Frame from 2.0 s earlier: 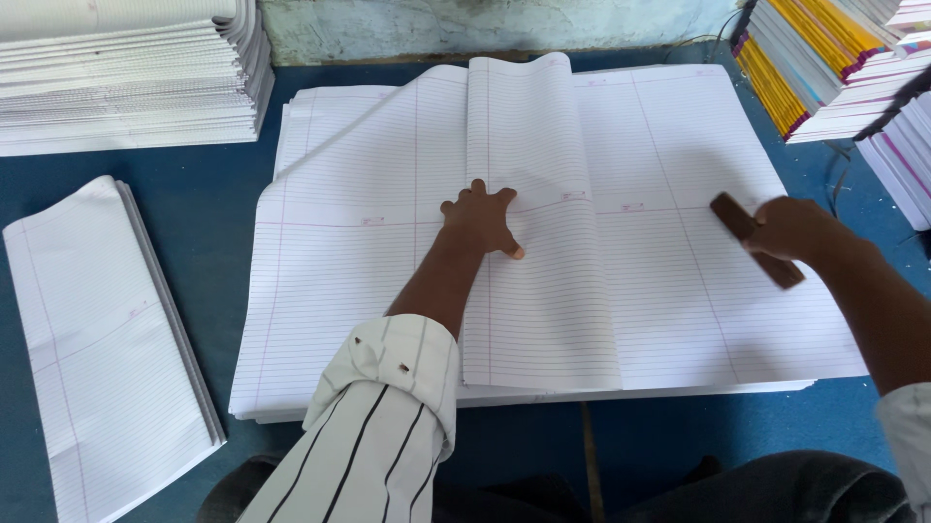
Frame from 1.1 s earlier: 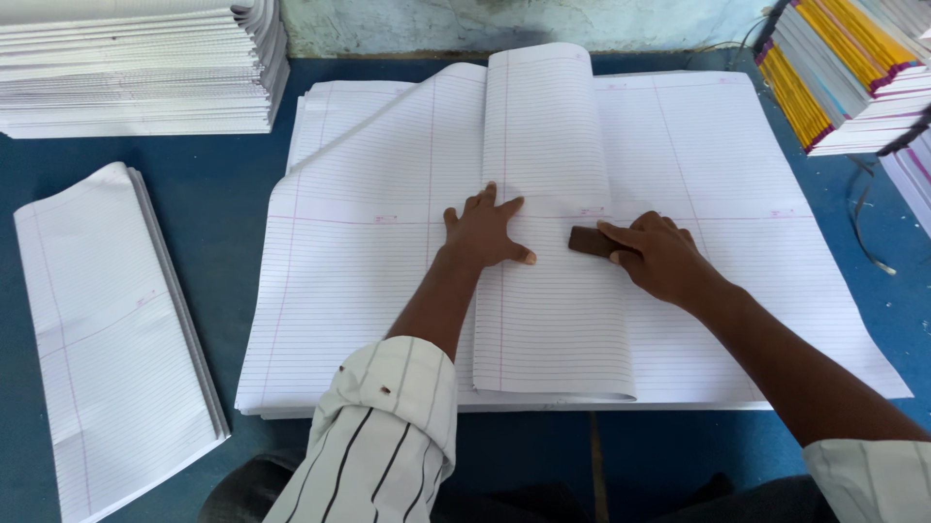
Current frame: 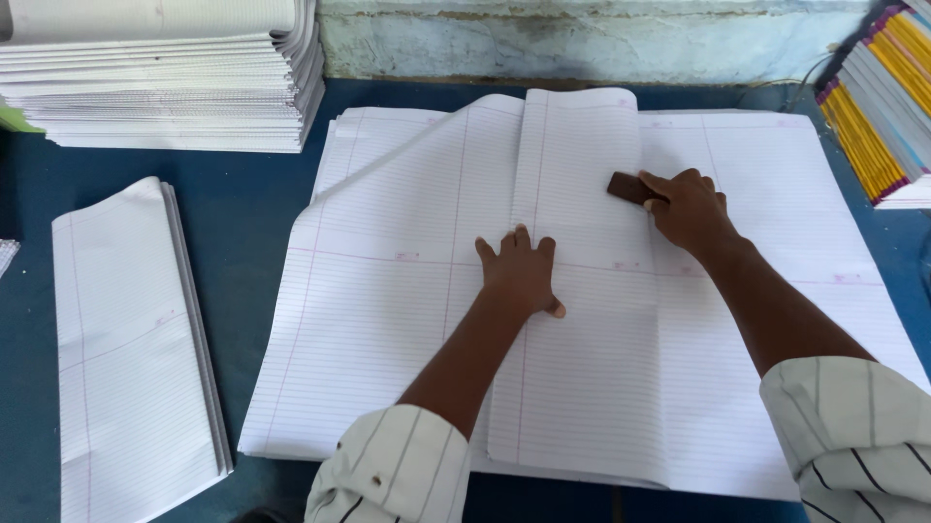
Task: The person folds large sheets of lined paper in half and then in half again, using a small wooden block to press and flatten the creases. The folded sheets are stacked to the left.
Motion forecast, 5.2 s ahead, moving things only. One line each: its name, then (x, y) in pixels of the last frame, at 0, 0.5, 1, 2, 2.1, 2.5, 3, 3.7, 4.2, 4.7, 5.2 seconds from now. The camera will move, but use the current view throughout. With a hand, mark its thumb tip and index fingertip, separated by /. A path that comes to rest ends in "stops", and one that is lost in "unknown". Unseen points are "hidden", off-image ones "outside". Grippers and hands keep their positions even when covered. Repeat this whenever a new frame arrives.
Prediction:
small brown wooden block: (639, 190) (631, 144) (628, 121) (636, 165) (634, 179) (645, 225) (656, 295) (660, 410) (670, 489) (690, 461) outside
left hand: (563, 317)/(542, 244) (559, 319)/(540, 250) (558, 320)/(538, 250) (560, 317)/(540, 243) (560, 318)/(539, 243) (558, 317)/(538, 246) (554, 311)/(529, 249) (549, 302)/(513, 250) stops
right hand: (647, 204)/(643, 176) (638, 166)/(644, 140) (633, 143)/(644, 121) (638, 184)/(641, 157) (637, 196)/(637, 170) (643, 233)/(639, 204) (652, 292)/(643, 259) (663, 390)/(637, 356) (678, 466)/(631, 424) (685, 427)/(648, 397) outside

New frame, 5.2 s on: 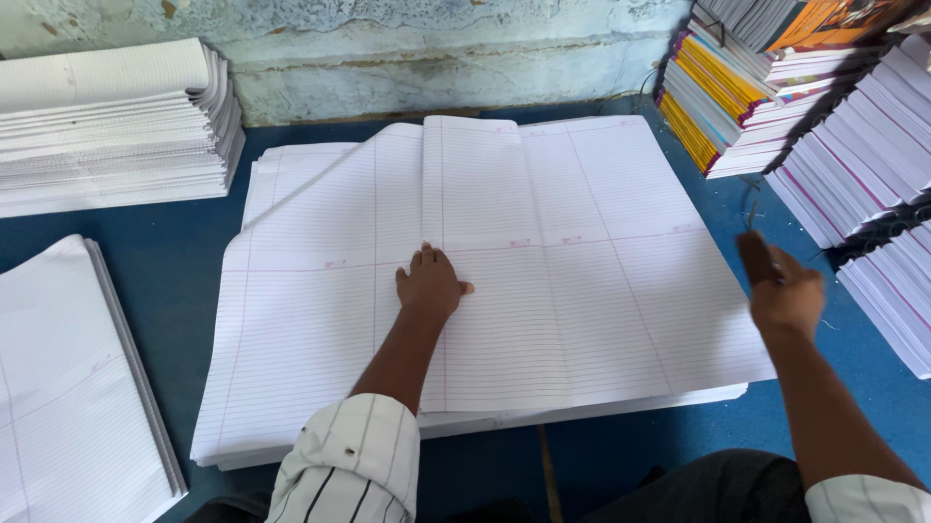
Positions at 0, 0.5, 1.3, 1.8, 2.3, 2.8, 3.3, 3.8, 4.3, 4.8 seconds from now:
small brown wooden block: (761, 264) (785, 353) (781, 362) stops
folded bundle of lined paper: (486, 254) (485, 255) (488, 254) (491, 254) (489, 252) (487, 249) (485, 255) (446, 238) (302, 232) (117, 289)
left hand: (472, 287)/(433, 249) (473, 287)/(434, 249) (472, 286)/(435, 248) (473, 288)/(436, 250) (469, 290)/(439, 264) (448, 296)/(408, 290) (444, 304)/(434, 294) (396, 293)/(386, 273) (236, 303)/(230, 278) (34, 385)/(18, 359)
right hand: (764, 274)/(772, 249) (782, 332)/(797, 351) (651, 262)/(663, 248) (555, 293)/(573, 283) (535, 287)/(545, 292) (541, 283)/(545, 279) (518, 301)/(533, 283) (478, 290)/(494, 260) (326, 288)/(348, 250) (147, 360)/(176, 310)

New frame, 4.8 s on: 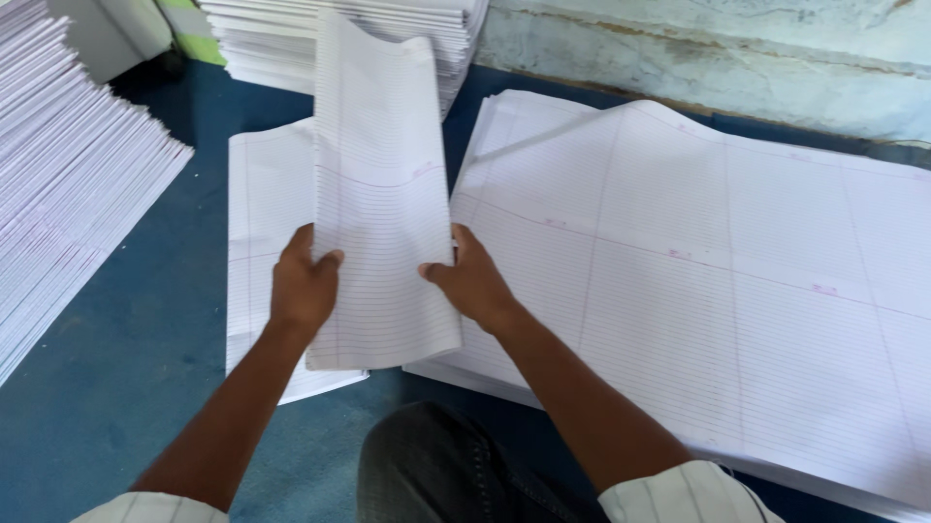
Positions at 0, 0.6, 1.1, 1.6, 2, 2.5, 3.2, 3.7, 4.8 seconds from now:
folded bundle of lined paper: (381, 193) (294, 235) (298, 263) stops
batch of large unfolded lined sheets: (720, 269) (720, 269) (720, 269) (720, 269) (720, 269) (720, 269) (720, 269) (720, 269) (708, 287)
left hand: (336, 252)/(325, 226) (248, 289)/(240, 272) (257, 316)/(245, 301) (265, 323)/(232, 316) (348, 274)/(339, 245) (529, 301)/(533, 284) (635, 357)/(650, 344) (745, 410)/(759, 393) outside/(868, 467)
right hand: (419, 264)/(440, 230) (335, 318)/(357, 281) (351, 345)/(365, 311) (348, 337)/(361, 297) (393, 264)/(405, 224) (564, 270)/(570, 244) (743, 361)/(753, 329) (869, 404)/(873, 374) outside

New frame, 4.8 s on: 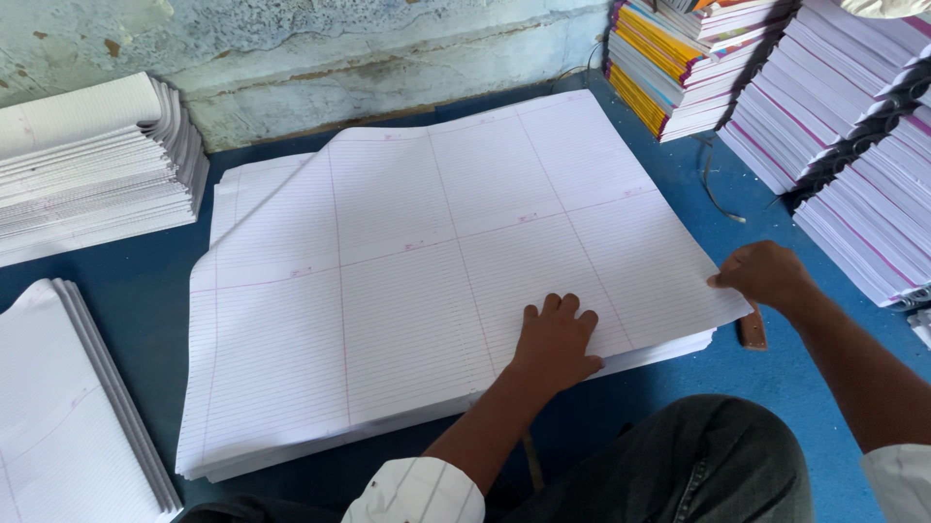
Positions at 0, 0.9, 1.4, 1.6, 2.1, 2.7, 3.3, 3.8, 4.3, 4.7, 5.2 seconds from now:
batch of large unfolded lined sheets: (444, 244) (450, 239) (450, 236) (452, 236) (451, 236) (454, 236) (474, 226) (460, 227) stops
left hand: (596, 370)/(585, 325) (663, 346)/(628, 308) (680, 264)/(672, 280) (674, 265)/(679, 277) (684, 275)/(687, 284) (679, 255)/(650, 255) (609, 211)/(614, 223) (583, 194)/(595, 209) (575, 177)/(580, 196) (631, 169)/(586, 176) (631, 170)/(586, 175)
right hand: (713, 287)/(723, 283) (738, 217)/(709, 253) (718, 211)/(691, 243) (718, 215)/(693, 244) (718, 225)/(713, 265) (729, 296)/(737, 322) (699, 308)/(715, 324) (713, 321)/(712, 327) (714, 333)/(714, 336) stops

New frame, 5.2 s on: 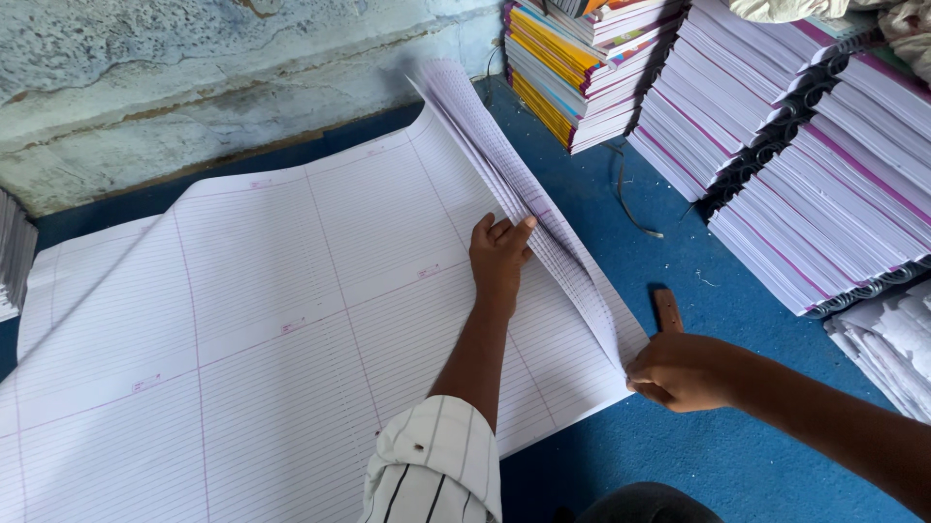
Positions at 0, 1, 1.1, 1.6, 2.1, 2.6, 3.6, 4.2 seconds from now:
left hand: (534, 220)/(492, 219) (547, 227)/(515, 220) (545, 227)/(515, 218) (535, 235)/(522, 215) (544, 229)/(526, 229) (529, 237)/(527, 249) (506, 226)/(472, 211) (508, 227)/(490, 216)
right hand: (635, 395)/(637, 395) (632, 396)/(638, 393) (633, 396)/(639, 394) (630, 395)/(636, 394) (629, 395)/(634, 392) (629, 394)/(633, 392) (546, 250)/(572, 240) (580, 260)/(585, 254)

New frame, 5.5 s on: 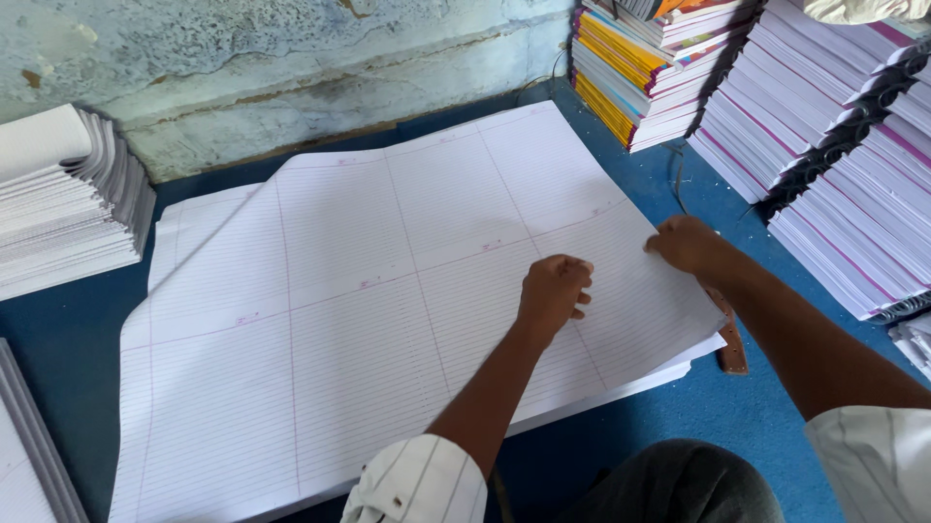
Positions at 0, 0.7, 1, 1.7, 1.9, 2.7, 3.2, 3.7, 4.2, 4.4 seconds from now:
left hand: (590, 267)/(591, 273) (638, 348)/(642, 381) (528, 358)/(544, 367) (303, 425)/(322, 412) (239, 435)/(254, 420) (66, 461)/(108, 458) (114, 408)/(118, 421) (113, 422)/(108, 411) (120, 415)/(116, 423) (124, 411)/(124, 418)
right hand: (646, 247)/(656, 238) (664, 250)/(657, 230) (663, 238)/(658, 217) (652, 264)/(659, 239) (650, 269)/(656, 249) (644, 251)/(652, 259) (621, 231)/(633, 228) (639, 232)/(644, 229) (647, 246)/(662, 252) (650, 236)/(665, 251)

